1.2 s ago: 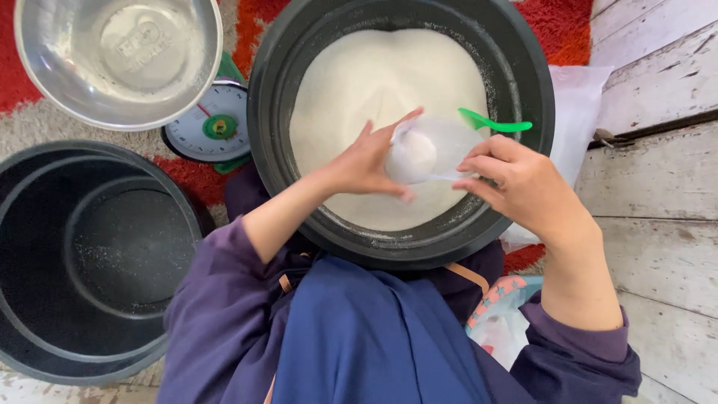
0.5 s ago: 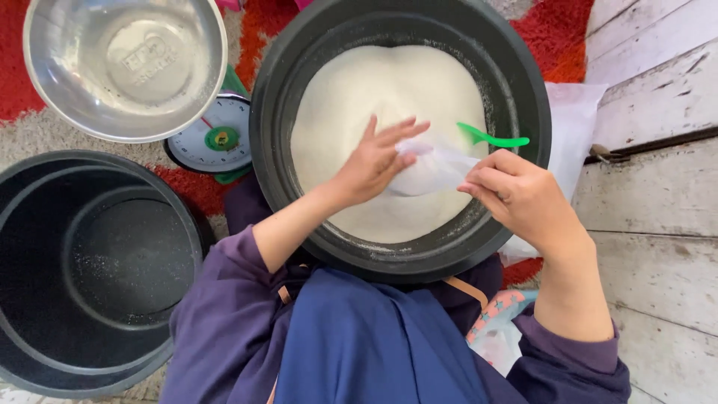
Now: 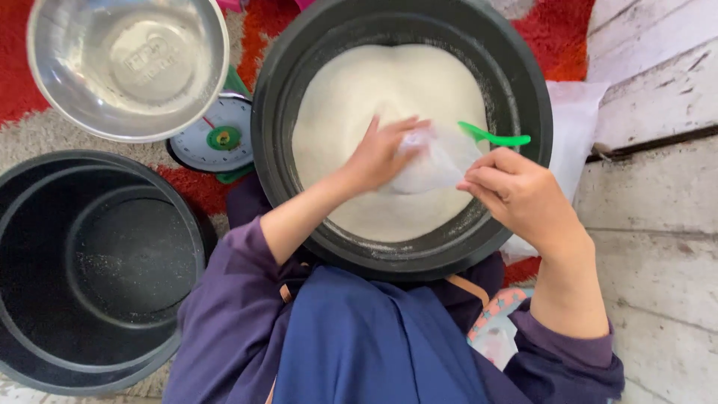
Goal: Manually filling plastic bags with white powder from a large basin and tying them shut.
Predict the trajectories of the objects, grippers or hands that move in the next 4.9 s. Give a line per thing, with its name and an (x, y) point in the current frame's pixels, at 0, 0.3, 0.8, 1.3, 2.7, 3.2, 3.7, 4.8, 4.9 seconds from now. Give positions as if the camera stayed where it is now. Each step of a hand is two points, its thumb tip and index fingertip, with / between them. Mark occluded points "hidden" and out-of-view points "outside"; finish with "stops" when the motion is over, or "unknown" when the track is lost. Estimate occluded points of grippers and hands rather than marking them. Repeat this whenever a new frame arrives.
clear plastic bag of white powder: (433, 160) (433, 159) (428, 160) (421, 158) (421, 115) (419, 121) (414, 120) (447, 127) (452, 130)
left hand: (423, 156)/(430, 130) (387, 160)/(411, 87) (434, 146)/(441, 143) (410, 191)/(407, 102) (367, 79)/(397, 101) (379, 88)/(409, 114) (364, 85)/(395, 112) (353, 150)/(360, 138) (351, 151)/(351, 139)
right hand: (466, 182)/(470, 177) (469, 176)/(474, 180) (483, 162)/(504, 129) (452, 147)/(459, 144) (495, 147)/(502, 127) (459, 150)/(437, 142) (456, 147)/(416, 141) (509, 140)/(476, 110) (508, 144)/(479, 113)

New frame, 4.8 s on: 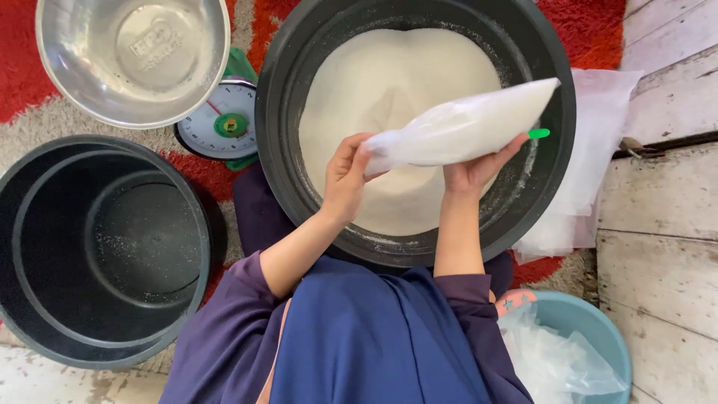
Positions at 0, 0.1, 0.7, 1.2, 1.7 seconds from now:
clear plastic bag of white powder: (466, 126) (470, 129) (487, 142) (527, 142) (544, 141)
left hand: (366, 148)/(374, 136) (363, 149)/(364, 137) (397, 138)/(391, 136) (417, 123)/(409, 116) (422, 112)/(449, 94)
right hand: (531, 141)/(497, 108) (530, 145)/(500, 111) (548, 163)/(524, 127) (583, 172)/(570, 133) (607, 179)/(605, 139)

